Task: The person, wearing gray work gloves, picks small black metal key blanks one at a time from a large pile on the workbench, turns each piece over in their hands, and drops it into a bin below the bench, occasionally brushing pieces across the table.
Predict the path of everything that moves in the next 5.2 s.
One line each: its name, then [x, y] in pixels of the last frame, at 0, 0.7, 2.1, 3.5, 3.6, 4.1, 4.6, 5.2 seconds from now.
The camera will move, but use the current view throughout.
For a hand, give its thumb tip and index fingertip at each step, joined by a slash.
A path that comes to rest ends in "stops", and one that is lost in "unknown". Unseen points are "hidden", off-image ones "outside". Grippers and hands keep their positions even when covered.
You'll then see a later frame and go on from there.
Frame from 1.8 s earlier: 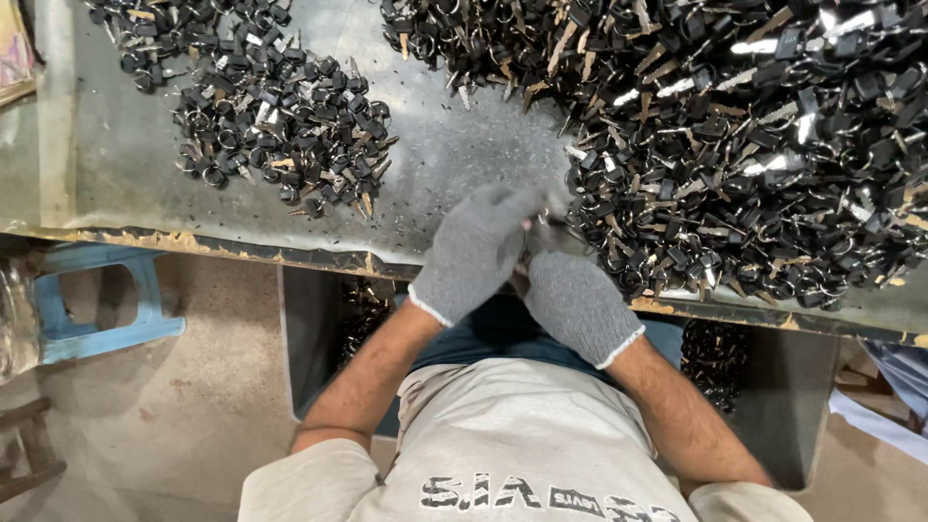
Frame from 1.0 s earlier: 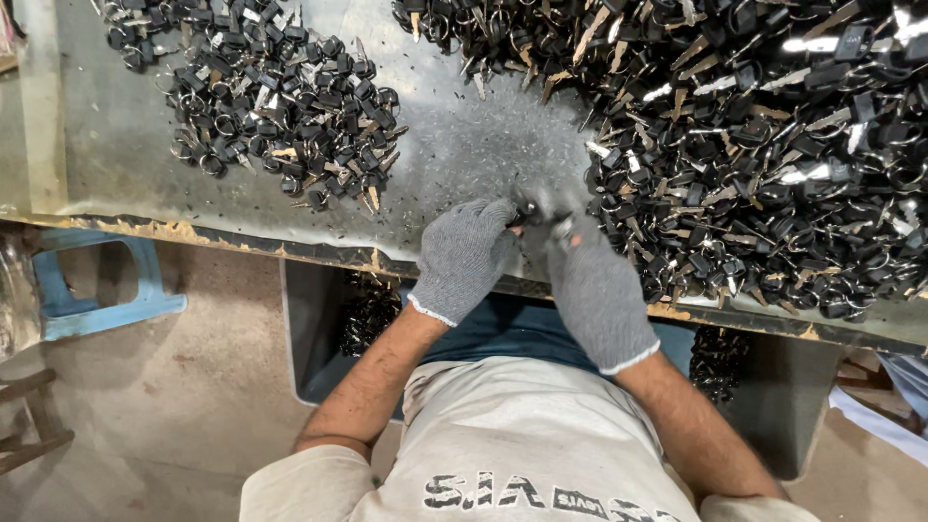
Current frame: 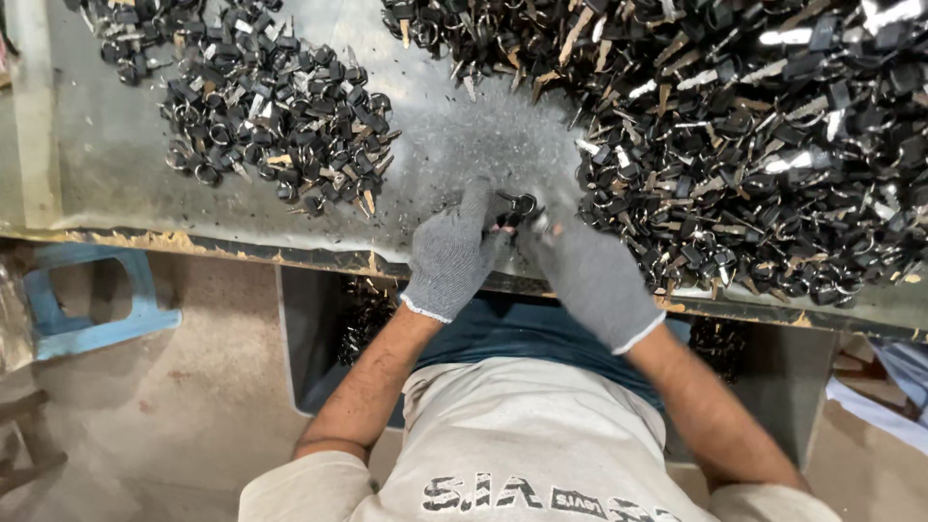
black-headed keys on a ring: [519, 210] [501, 194] [503, 188] [399, 168] [392, 167] stops
black-headed keys on a ring: hidden hidden hidden hidden hidden [526, 189] [516, 209] [513, 208]
black-headed keys on a ring: hidden hidden hidden [489, 90] [507, 104] stops
small metal hand tool: [541, 223] hidden [504, 217] [525, 225] [525, 228] [522, 227] [529, 226] [514, 223]
left hand: [494, 227]/[484, 187] [492, 198]/[499, 169] [482, 228]/[487, 193] [473, 122]/[460, 118] [479, 166]/[475, 144] [502, 201]/[508, 175] [498, 217]/[487, 188] [493, 223]/[496, 202]
right hand: [525, 240]/[547, 206] [506, 262]/[519, 245] [505, 241]/[520, 231] [521, 247]/[506, 223] [521, 248]/[542, 200] [521, 249]/[540, 198] [522, 248]/[541, 232] [526, 227]/[540, 226]

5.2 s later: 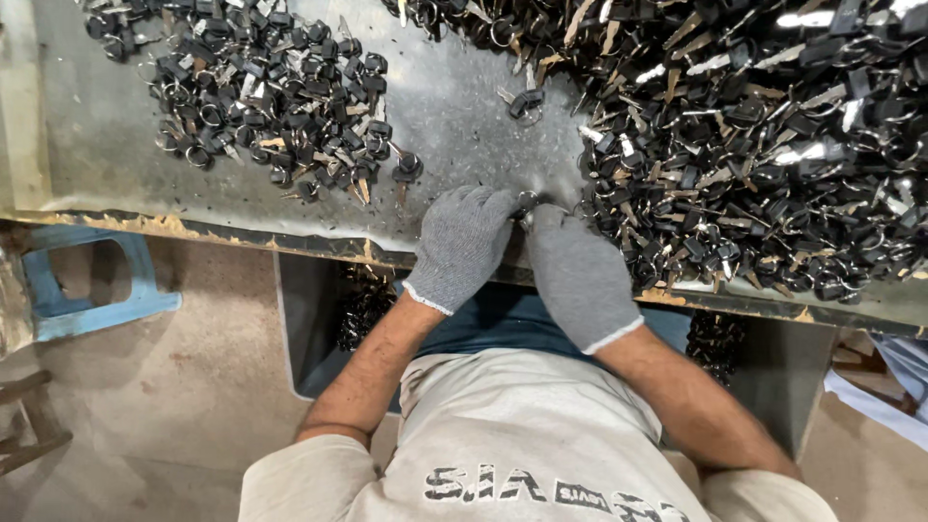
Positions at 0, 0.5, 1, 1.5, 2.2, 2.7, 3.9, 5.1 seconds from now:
black-headed keys on a ring: [526, 207] [523, 189] [527, 203] [514, 190] [523, 198] [532, 190] [530, 204] hidden
left hand: [506, 221]/[509, 201] [510, 224]/[510, 206] [513, 199]/[528, 170] [500, 216]/[503, 196] [510, 228]/[512, 214] [504, 231]/[511, 195] [498, 241]/[510, 214] [468, 205]/[464, 177]
right hand: [540, 227]/[554, 225] [531, 236]/[550, 225] [543, 248]/[563, 233] [539, 222]/[547, 206] [548, 233]/[564, 209] [541, 235]/[555, 195] [534, 255]/[543, 250] [528, 242]/[545, 219]

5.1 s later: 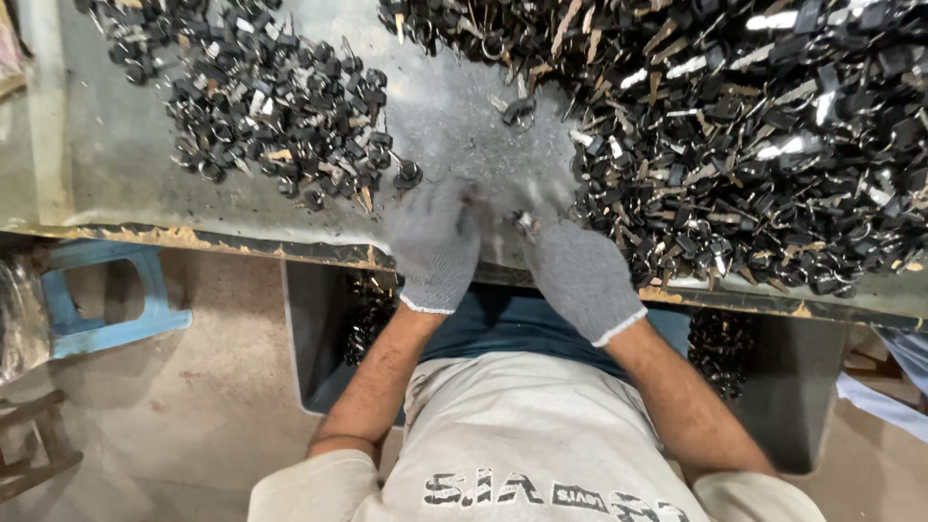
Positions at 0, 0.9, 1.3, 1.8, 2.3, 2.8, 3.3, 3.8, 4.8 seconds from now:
black-headed keys on a ring: [516, 110] [513, 205] [525, 195] [523, 200] [518, 188] [521, 209] [513, 207] [513, 208] [518, 198]
small metal hand tool: [522, 220] [532, 219] [524, 217] [524, 212] [529, 219] [533, 226] [532, 223] [531, 225] [551, 220]
left hand: [469, 213]/[465, 186] [508, 224]/[506, 198] [505, 223]/[506, 204] [503, 223]/[507, 204] [494, 232]/[505, 194] [499, 235]/[496, 217] [504, 239]/[497, 237] [503, 234]/[498, 225] [506, 211]/[505, 185]
right hand: [529, 248]/[544, 226] [532, 245]/[547, 211] [535, 232]/[542, 223] [530, 231]/[543, 212] [528, 251]/[538, 237] [541, 239]/[555, 217] [530, 241]/[552, 229] [528, 254]/[542, 235] [550, 243]/[568, 235]

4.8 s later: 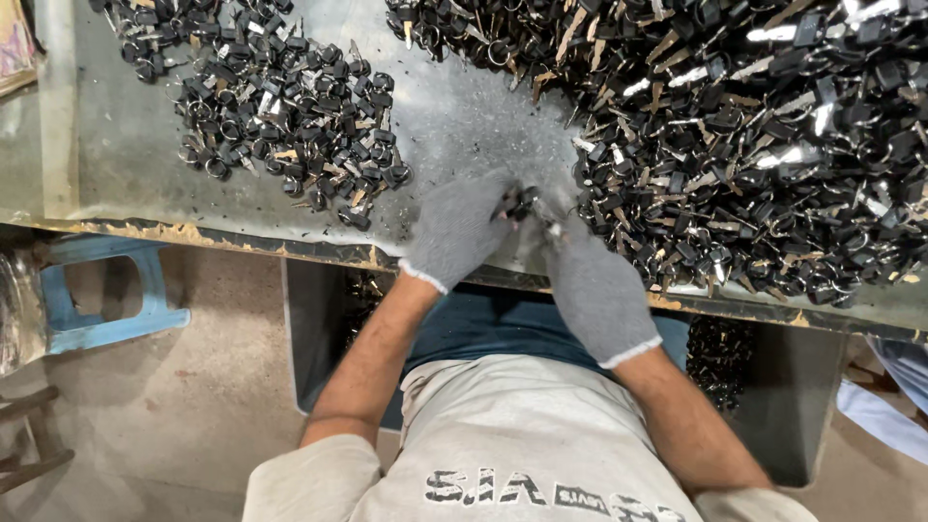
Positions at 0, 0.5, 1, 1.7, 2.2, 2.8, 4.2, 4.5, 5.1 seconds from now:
black-headed keys on a ring: [519, 203] [527, 208] [526, 200] [521, 225] [495, 200] hidden hidden hidden hidden
black-headed keys on a ring: hidden hidden hidden hidden hidden hidden [519, 192] [526, 200] [506, 206]
small metal hand tool: [551, 226] [533, 223] [531, 230] [530, 240] [538, 227] [545, 238] [531, 219] [525, 236] [528, 232]
left hand: [507, 216]/[506, 190] [508, 229]/[508, 211] [500, 234]/[506, 198] [510, 239]/[502, 232] [488, 212]/[482, 206] [524, 166]/[527, 147] [508, 229]/[513, 208] [502, 228]/[512, 199] [505, 235]/[515, 210]
right hand: [550, 248]/[568, 241] [543, 245]/[556, 233] [538, 245]/[546, 216] [544, 255]/[559, 246] [539, 255]/[555, 205] [540, 254]/[558, 234] [543, 228]/[562, 214] [533, 241]/[549, 233] [529, 251]/[544, 235]

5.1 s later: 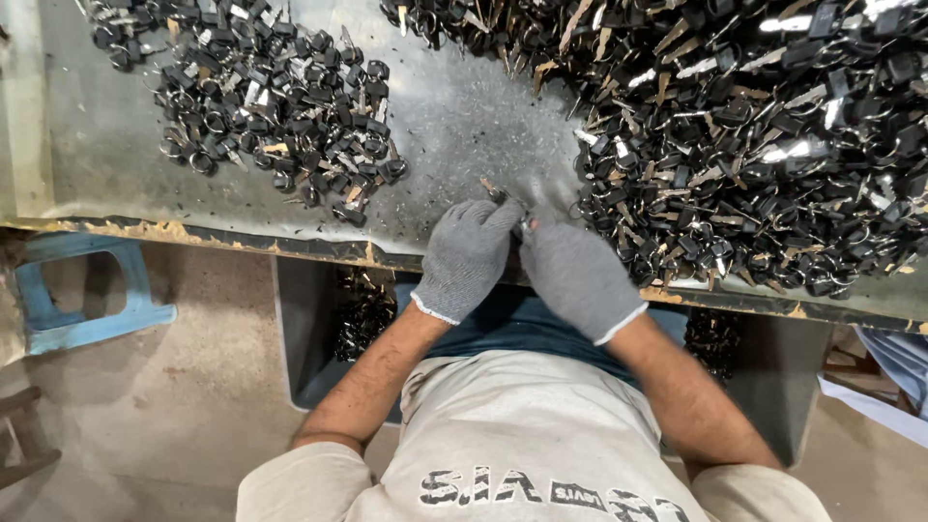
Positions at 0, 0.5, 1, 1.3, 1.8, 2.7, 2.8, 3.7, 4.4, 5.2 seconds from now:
black-headed keys on a ring: [503, 199] [522, 222] [509, 214] [506, 216] [512, 217] [518, 198] [517, 202] [512, 197] [519, 208] hidden
small metal hand tool: [525, 225] [529, 238] [555, 213] [507, 258] [530, 222] [525, 215] [526, 216] [526, 231] [528, 226] [551, 219]
left hand: [502, 229]/[513, 203] [507, 239]/[501, 230] [514, 255]/[497, 255] [490, 219]/[490, 162] [503, 232]/[503, 210] [503, 230]/[508, 211] [501, 231]/[505, 210] [502, 238]/[498, 214] [507, 238]/[502, 232] [523, 225]/[534, 198]
right hand: [526, 245]/[541, 227] [542, 251]/[560, 246] [539, 238]/[549, 229] [503, 272]/[524, 189] [525, 245]/[535, 226] [532, 235]/[543, 226] [529, 243]/[545, 229] [531, 247]/[542, 188] [538, 241]/[556, 226] [553, 251]/[568, 234]

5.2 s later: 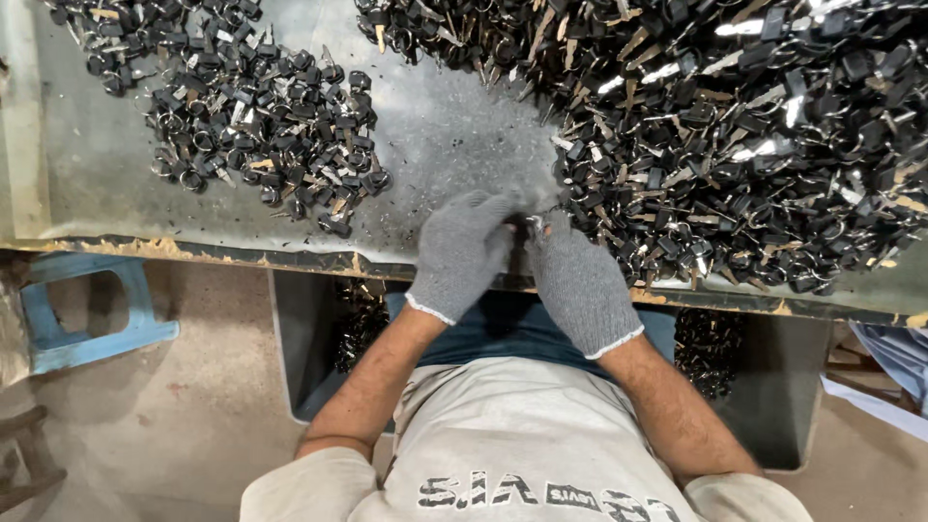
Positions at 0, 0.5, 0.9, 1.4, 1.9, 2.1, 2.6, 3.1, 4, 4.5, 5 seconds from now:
black-headed keys on a ring: [516, 222] [500, 215] [502, 217] [504, 220] [506, 214] [502, 200] [499, 213] [496, 210] [513, 213] [513, 207] [509, 225]
small metal hand tool: [535, 225] [531, 226] [512, 236] [515, 232] [533, 232] [541, 232] [515, 232] [508, 234] [518, 234] [523, 234] [515, 246]
left hand: [504, 232]/[513, 205] [490, 236]/[485, 212] [487, 236]/[489, 219] [493, 241]/[494, 225] [505, 218]/[512, 181] [496, 227]/[488, 207] [487, 240]/[488, 209] [489, 231]/[489, 206] [484, 240]/[491, 217] [484, 238]/[488, 220] [485, 247]/[493, 220]
right hand: [537, 257]/[553, 239] [527, 254]/[555, 237] [528, 241]/[538, 228] [528, 249]/[539, 241] [500, 283]/[512, 268] [534, 259]/[557, 236] [507, 260]/[519, 218] [526, 241]/[535, 223] [522, 247]/[526, 237] [516, 245]/[532, 232] [526, 260]/[536, 253]

